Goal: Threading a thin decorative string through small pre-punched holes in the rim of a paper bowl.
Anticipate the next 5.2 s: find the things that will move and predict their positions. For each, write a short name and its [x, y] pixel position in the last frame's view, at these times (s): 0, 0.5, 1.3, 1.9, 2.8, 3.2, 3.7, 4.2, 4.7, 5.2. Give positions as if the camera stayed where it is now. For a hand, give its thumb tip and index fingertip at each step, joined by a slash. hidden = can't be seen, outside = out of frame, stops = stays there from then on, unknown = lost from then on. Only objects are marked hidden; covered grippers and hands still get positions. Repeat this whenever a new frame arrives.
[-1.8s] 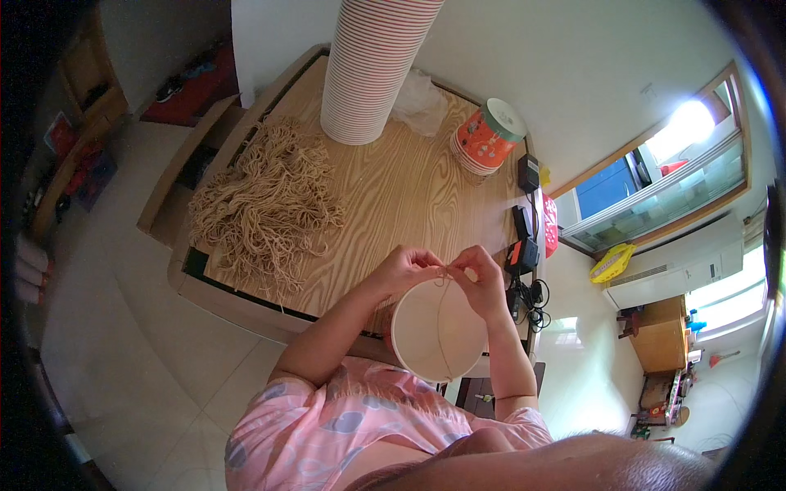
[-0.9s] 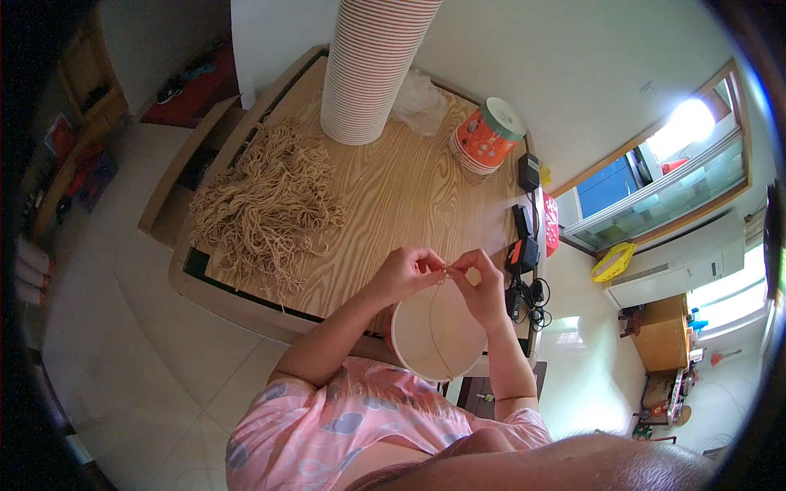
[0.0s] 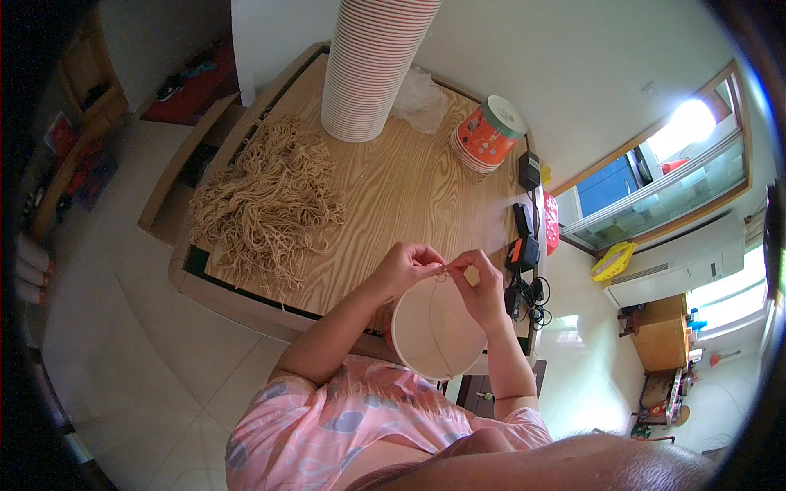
orange paper bowl with white interior: [437, 328] [438, 328] [439, 327] [440, 328] [439, 327] [440, 327] [438, 330] [437, 343] [437, 355] [434, 359]
thin tan string: [430, 317] [436, 317] [429, 316] [430, 317] [429, 318] [427, 316] [431, 319] [431, 330] [432, 340] [432, 347]
left hand: [439, 266]/[440, 265] [442, 270]/[443, 270] [438, 266]/[444, 265] [439, 266]/[443, 267] [439, 266]/[443, 265] [438, 265]/[443, 266] [435, 261]/[434, 261] [438, 271]/[438, 272] [440, 290]/[440, 291] [438, 300]/[440, 292]
right hand: [453, 270]/[458, 265] [455, 270]/[460, 264] [455, 271]/[454, 265] [453, 273]/[453, 268] [455, 273]/[455, 266] [460, 268]/[464, 264] [449, 276]/[448, 273] [451, 292]/[452, 288] [446, 303]/[450, 297] [445, 309]/[447, 304]

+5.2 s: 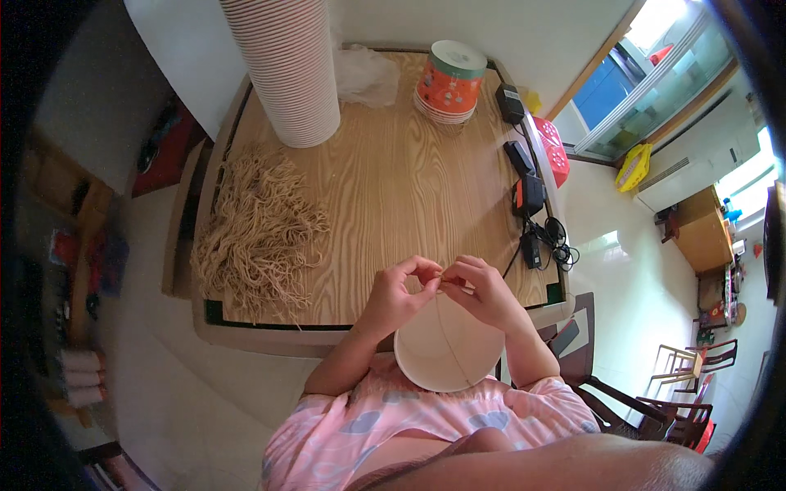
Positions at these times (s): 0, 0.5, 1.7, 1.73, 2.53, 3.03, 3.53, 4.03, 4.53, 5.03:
left hand: [436, 280]/[436, 271] [433, 276]/[430, 270] [430, 271]/[428, 270] [430, 271]/[428, 270] [426, 268]/[425, 267] [433, 281]/[432, 270] [420, 282]/[420, 276] [420, 272]/[418, 259] [425, 272]/[424, 265] [419, 253]/[420, 253]
right hand: [446, 288]/[447, 282] [442, 289]/[446, 284] [434, 284]/[436, 259] [433, 284]/[435, 263] [438, 280]/[437, 275] [438, 282]/[445, 271] [439, 283]/[443, 273] [431, 278]/[436, 272] [434, 277]/[439, 271] [435, 263]/[435, 262]

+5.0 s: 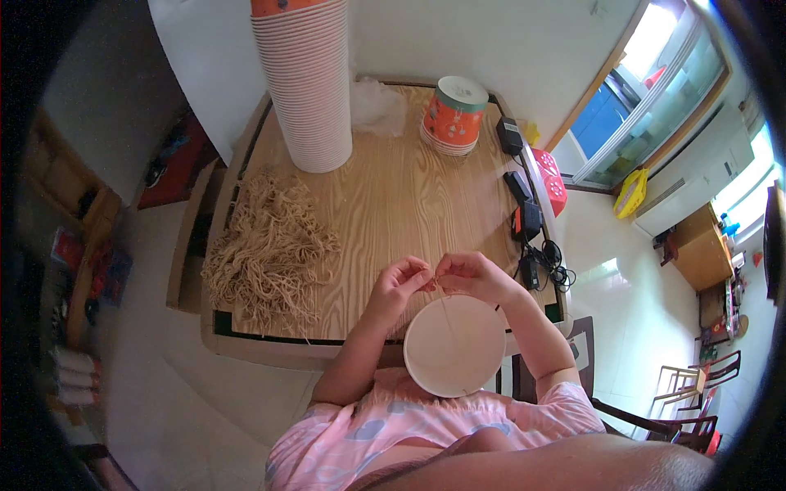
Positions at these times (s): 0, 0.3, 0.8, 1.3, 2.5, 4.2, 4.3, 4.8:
orange paper bowl with white interior: [454, 345] [456, 346] [457, 344] [453, 343] [452, 333] [443, 326] [443, 326] [437, 321]
thin tan string: [451, 331] [454, 344] [459, 337] [450, 330] [447, 323] [435, 320] [430, 324] [434, 316]
left hand: [427, 270]/[427, 271] [430, 276]/[435, 282] [416, 259]/[423, 269] [439, 281]/[433, 277] [428, 272]/[427, 271] [424, 277]/[426, 255] [424, 278]/[428, 256] [440, 258]/[433, 257]
right hand: [441, 280]/[441, 279] [451, 288]/[445, 290] [447, 278]/[446, 279] [445, 273]/[441, 270] [446, 271]/[445, 262] [444, 268]/[444, 268] [444, 268]/[442, 268] [448, 255]/[447, 256]

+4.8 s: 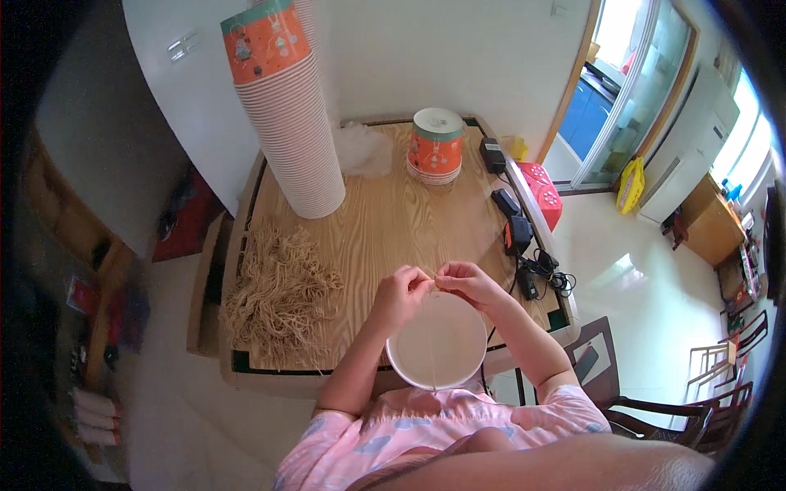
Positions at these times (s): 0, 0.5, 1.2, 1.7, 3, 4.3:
orange paper bowl with white interior: [436, 340] [434, 340] [436, 343] [438, 339] [441, 368] [438, 366]
thin tan string: [432, 336] [426, 334] [431, 329] [439, 311] [439, 371] [427, 379]
left hand: [430, 282]/[424, 281] [417, 275]/[415, 278] [424, 277]/[420, 281] [410, 280]/[408, 285] [428, 328]/[425, 325] [425, 331]/[424, 325]
right hand: [438, 278]/[438, 279] [433, 281]/[427, 281] [431, 278]/[430, 279] [444, 279]/[444, 282] [443, 325]/[444, 330] [445, 346]/[449, 333]

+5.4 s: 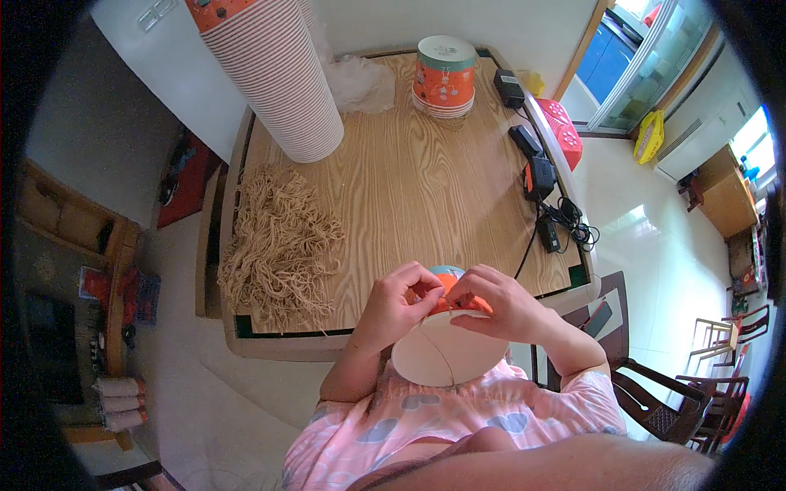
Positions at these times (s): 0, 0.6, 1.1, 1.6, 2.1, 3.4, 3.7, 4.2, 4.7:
orange paper bowl with white interior: [450, 333] [448, 332] [447, 330] [448, 330] [434, 264] [426, 249] [433, 246] [457, 217] [398, 188]
thin tan string: [435, 345] [431, 344] [430, 340] [433, 341] [430, 233] [408, 199] [431, 196] [462, 177] [459, 210]
left hand: [438, 288]/[434, 286] [437, 287]/[431, 286] [434, 285]/[428, 283] [438, 281]/[432, 278] [380, 248]/[369, 221] [385, 225]/[380, 217] [388, 226]/[385, 215] [395, 212]/[360, 172] [366, 226]/[323, 190]
right hand: [458, 322]/[453, 302] [459, 316]/[457, 305] [458, 318]/[457, 306] [460, 312]/[457, 302] [482, 242]/[486, 229] [434, 183]/[433, 191] [446, 209]/[436, 209] [453, 178]/[452, 177] [426, 164]/[425, 166]

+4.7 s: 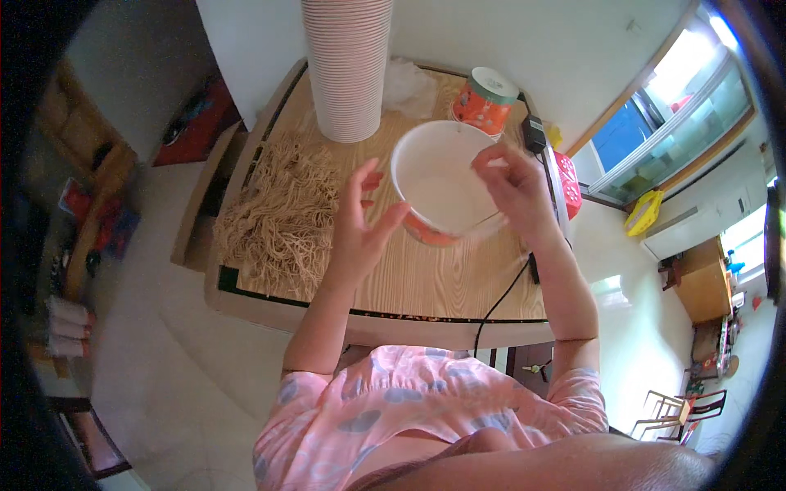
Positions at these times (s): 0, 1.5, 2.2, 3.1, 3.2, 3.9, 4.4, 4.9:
orange paper bowl with white interior: [447, 182] [525, 115] [510, 74] [492, 92] [491, 92] [490, 96] stops
left hand: [408, 206]/[374, 164] [443, 191]/[443, 162] [478, 153]/[480, 137] [476, 149]/[474, 138] [476, 150]/[474, 139] [477, 150]/[474, 138] [476, 150]/[473, 140] [479, 153]/[479, 144]
right hand: [477, 169]/[475, 170] [578, 125]/[575, 103] [545, 82]/[543, 70] [526, 99]/[522, 88] [526, 101]/[521, 89] [524, 103]/[518, 90] stops

